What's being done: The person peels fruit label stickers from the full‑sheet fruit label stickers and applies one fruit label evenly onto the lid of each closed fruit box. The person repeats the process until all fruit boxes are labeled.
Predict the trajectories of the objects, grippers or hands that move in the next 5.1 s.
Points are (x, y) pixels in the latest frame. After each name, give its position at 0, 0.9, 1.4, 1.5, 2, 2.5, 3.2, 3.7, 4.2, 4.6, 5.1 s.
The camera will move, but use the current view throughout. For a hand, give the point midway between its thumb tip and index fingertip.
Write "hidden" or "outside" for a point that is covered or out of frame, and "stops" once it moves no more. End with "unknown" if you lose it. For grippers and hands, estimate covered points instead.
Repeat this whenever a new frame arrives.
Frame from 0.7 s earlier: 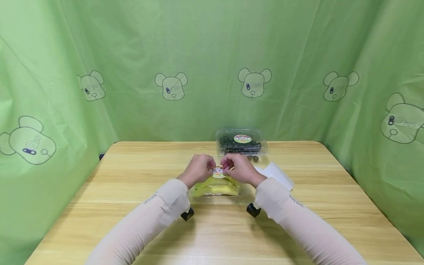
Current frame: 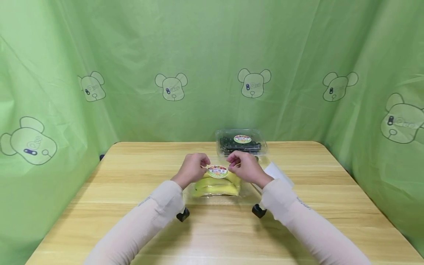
left hand: (218, 168) (195, 154) (190, 165) (190, 166) (192, 170) (196, 170) (198, 171) (198, 171) (198, 171) (198, 171) (196, 168)
right hand: (238, 165) (259, 153) (261, 160) (260, 162) (256, 167) (254, 168) stops

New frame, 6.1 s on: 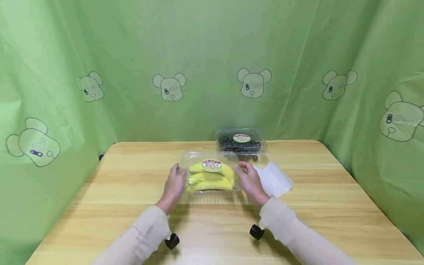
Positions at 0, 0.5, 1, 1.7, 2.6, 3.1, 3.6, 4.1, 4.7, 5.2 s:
clear plastic box of bananas: (210, 176) (208, 176) (206, 176) (203, 175) (199, 173) (197, 171) (195, 169) (194, 167) (192, 165) (191, 164)
oval fruit label sticker: (211, 165) (209, 165) (207, 165) (203, 164) (200, 162) (198, 160) (196, 159) (195, 158) (192, 156) (191, 154)

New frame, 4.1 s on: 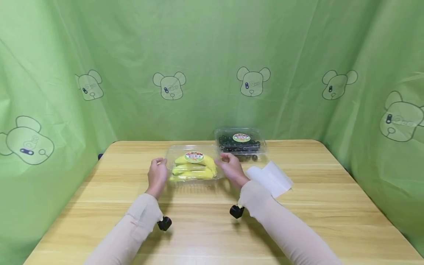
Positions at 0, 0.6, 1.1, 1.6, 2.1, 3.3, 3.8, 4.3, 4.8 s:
clear plastic box of bananas: (193, 166) (191, 164) (190, 163) (190, 162) (189, 162) (190, 156) (190, 154) stops
oval fruit label sticker: (194, 157) (192, 155) (191, 153) (190, 154) (191, 153) (190, 148) (191, 146) stops

